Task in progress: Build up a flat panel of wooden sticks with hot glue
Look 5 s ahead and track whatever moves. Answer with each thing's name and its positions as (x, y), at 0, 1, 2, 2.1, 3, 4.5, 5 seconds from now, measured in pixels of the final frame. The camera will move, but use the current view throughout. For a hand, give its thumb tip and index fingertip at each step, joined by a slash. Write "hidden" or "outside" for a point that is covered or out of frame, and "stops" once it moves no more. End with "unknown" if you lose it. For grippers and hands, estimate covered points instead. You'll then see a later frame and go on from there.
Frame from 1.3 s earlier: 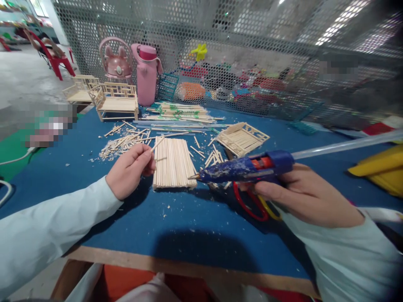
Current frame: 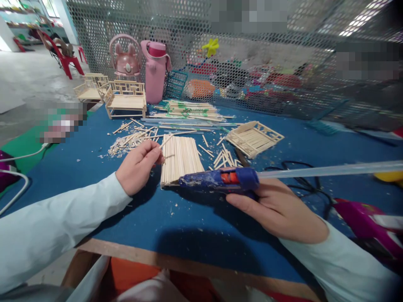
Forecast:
blue hot glue gun: (224, 180) (244, 178) (271, 139) (256, 140) (262, 147) stops
short wooden stick: (166, 142) (167, 141) (173, 147) (174, 149) (188, 182) (193, 184) (189, 184)
left hand: (160, 148)/(161, 157) (162, 149)/(161, 156) (165, 152)/(168, 155) (166, 154)/(169, 155) (163, 154)/(158, 157) (173, 179)/(173, 180) (170, 179)/(169, 186)
right hand: (225, 194)/(211, 184) (250, 190)/(261, 211) (268, 143)/(267, 135) (263, 143)/(256, 137) (215, 184)/(209, 185) (220, 186)/(215, 187) (210, 182)/(205, 184)

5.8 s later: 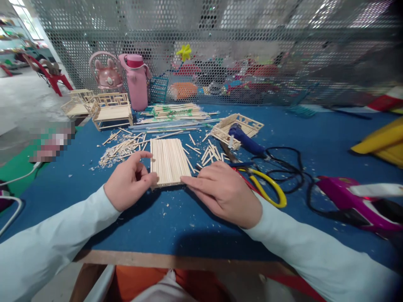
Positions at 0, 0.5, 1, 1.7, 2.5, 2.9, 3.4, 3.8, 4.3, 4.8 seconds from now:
flat panel of wooden sticks: (169, 162) (169, 162) (169, 171) (169, 181) stops
short wooden stick: (171, 184) (172, 185) (171, 193) (169, 207) stops
short wooden stick: hidden hidden hidden (167, 147) (166, 150) (170, 149) (170, 150) (170, 141) (177, 148) (178, 147)
red and yellow scissors: (257, 179) (257, 179) (257, 179) (257, 179) (257, 179) (257, 179) (257, 179) (257, 179) (257, 179) (247, 188)
left hand: (154, 173)/(153, 159) (147, 158)/(146, 150) unknown
right hand: (193, 186)/(181, 179) (214, 161)/(207, 148) (195, 157)/(196, 162) (183, 148)/(181, 152) (180, 148)/(175, 152) (192, 143)/(182, 141) (184, 149)/(179, 151) (186, 142)/(180, 144) (182, 151)/(172, 148) (241, 179)/(254, 192)

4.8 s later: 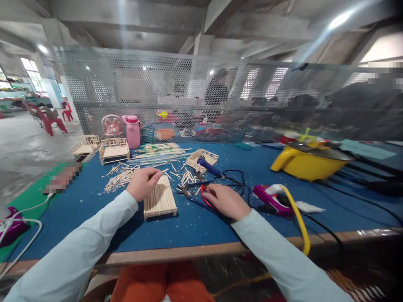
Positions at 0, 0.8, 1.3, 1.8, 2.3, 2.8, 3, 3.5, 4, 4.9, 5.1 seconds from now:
short wooden stick: (164, 171) (180, 182) (172, 165) (159, 164) (164, 168) (150, 164) (161, 175) (170, 179) (156, 173) stops
blue-handled cutting pliers: (192, 194) (195, 155) (212, 151) (178, 171) (174, 169) (200, 172) (199, 189) hidden hidden (186, 190) (186, 190)
red and yellow scissors: (205, 194) (214, 189) stops
left hand: (161, 173)/(162, 180) (180, 180)/(178, 190) (175, 169)/(172, 180) (166, 163)/(164, 174) (167, 164)/(167, 174) (150, 168)/(155, 168) (158, 176)/(162, 167) (169, 179)/(172, 161) (146, 173)/(148, 176) (150, 177)/(150, 178) (150, 176)/(150, 178)
right hand: (206, 192)/(213, 199) (199, 167)/(206, 170) (197, 180)/(187, 153) (190, 186)/(173, 165) (185, 177)/(176, 169) (200, 179)/(198, 177) (196, 195)/(201, 185) (174, 179)/(170, 178) (167, 173)/(165, 175) (169, 172)/(167, 174) (167, 175)/(167, 178)

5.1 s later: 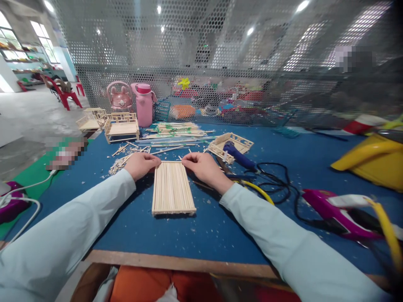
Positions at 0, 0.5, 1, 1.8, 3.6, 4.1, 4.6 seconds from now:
red and yellow scissors: (252, 187) (252, 187) (252, 187) (252, 187) (342, 208) (202, 173) (200, 184)
left hand: (161, 162)/(161, 164) (163, 161)/(160, 164) (163, 161)/(159, 165) (170, 160)/(172, 151) (175, 166)/(178, 175) (175, 159)/(175, 168) (179, 169)/(182, 175)
right hand: (182, 161)/(181, 165) (183, 162)/(181, 163) (202, 156)/(196, 154) (185, 158)/(180, 159) (326, 205)/(295, 193) (199, 176)/(186, 159) (199, 188)/(183, 169)

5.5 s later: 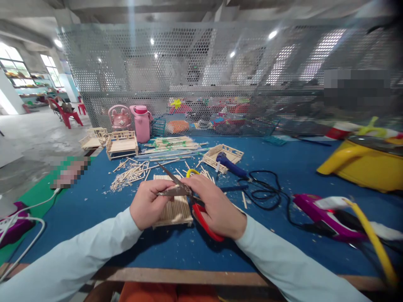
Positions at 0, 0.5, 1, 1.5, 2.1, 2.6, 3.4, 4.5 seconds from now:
short wooden stick: hidden hidden hidden (174, 179) (163, 166) (178, 175) (164, 169) (176, 171)
red and yellow scissors: (192, 197) (194, 198) (195, 198) (199, 187) (235, 209) (238, 206) (243, 199) (243, 199)
left hand: (173, 190)/(180, 197) (172, 186)/(170, 201) (175, 189)/(174, 205) (176, 181)/(179, 183) (160, 171)/(167, 164) (171, 177)/(175, 168) (160, 171)/(159, 167) (154, 166)/(155, 169)
right hand: (193, 203)/(178, 186) (195, 200)/(181, 191) (195, 201)/(182, 191) (198, 195)/(187, 177) (231, 207)/(230, 203) (192, 185)/(186, 176) (192, 184)/(189, 186) (188, 174)/(186, 179)

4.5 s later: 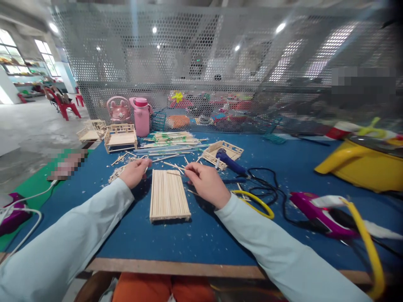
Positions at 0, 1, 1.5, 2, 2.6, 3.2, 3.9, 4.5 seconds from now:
blue hot glue gun: (230, 162) (230, 162) (230, 162) (230, 162) (230, 162) (230, 162) (227, 153) (197, 171)
short wooden stick: (176, 166) (176, 181) (177, 183) (179, 183) (178, 182) (184, 181) (159, 177) (151, 167)
left hand: (153, 160)/(154, 163) (162, 173)/(165, 179) (168, 182)/(169, 184) (168, 183)/(168, 185) (168, 178)/(168, 184) (176, 178)/(177, 182) (165, 179)/(160, 185) (161, 172)/(154, 178)
right hand: (187, 169)/(185, 174) (188, 181)/(184, 185) (188, 183)/(184, 186) (192, 182)/(191, 185) (189, 184)/(190, 188) (196, 174)/(194, 174) (226, 157)/(228, 147) (199, 175)/(207, 187)

